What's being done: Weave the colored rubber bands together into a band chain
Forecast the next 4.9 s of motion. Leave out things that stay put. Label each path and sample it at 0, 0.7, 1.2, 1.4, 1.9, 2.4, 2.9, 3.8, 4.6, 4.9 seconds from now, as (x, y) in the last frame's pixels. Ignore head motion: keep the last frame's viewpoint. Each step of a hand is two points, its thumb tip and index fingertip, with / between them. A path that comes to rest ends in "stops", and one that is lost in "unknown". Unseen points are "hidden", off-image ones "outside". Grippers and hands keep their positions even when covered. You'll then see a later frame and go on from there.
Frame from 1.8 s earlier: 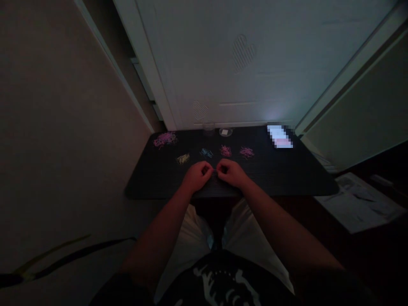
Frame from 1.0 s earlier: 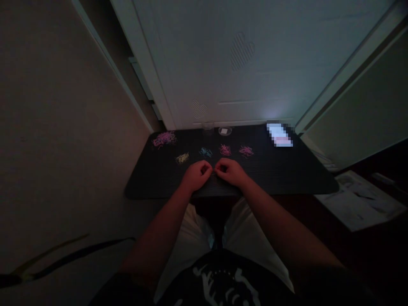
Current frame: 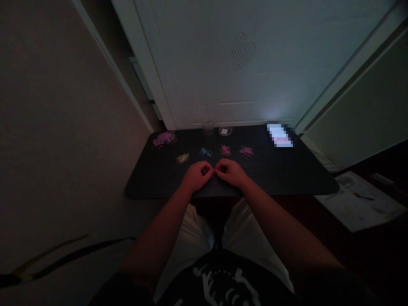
right hand: (217, 172)/(217, 172) (221, 163)/(223, 164) (219, 165)/(220, 166) (219, 165)/(219, 167) stops

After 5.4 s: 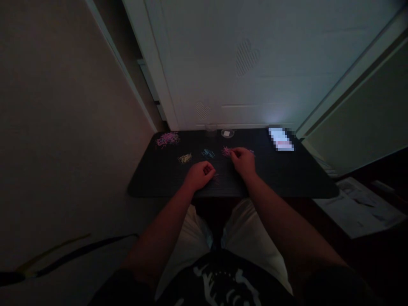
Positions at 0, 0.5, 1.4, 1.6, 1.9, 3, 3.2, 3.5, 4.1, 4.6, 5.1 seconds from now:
pink rubber band: hidden hidden (231, 157) (231, 158) (220, 166) (215, 167) (216, 167) (215, 167) hidden hidden hidden
right hand: (231, 153)/(229, 154) (238, 157)/(235, 155) (233, 161)/(232, 161) (233, 161)/(231, 161) (222, 167)/(221, 169) (217, 167)/(217, 170) stops

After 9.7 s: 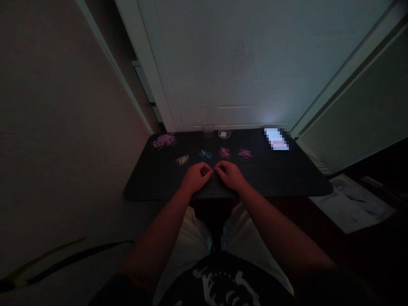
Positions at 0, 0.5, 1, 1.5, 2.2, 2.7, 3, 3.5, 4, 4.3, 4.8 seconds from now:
right hand: (216, 169)/(215, 171) (231, 151)/(230, 154) (232, 154)/(229, 156) (218, 171)/(214, 171) (216, 171)/(213, 171) (217, 170)/(216, 171) stops

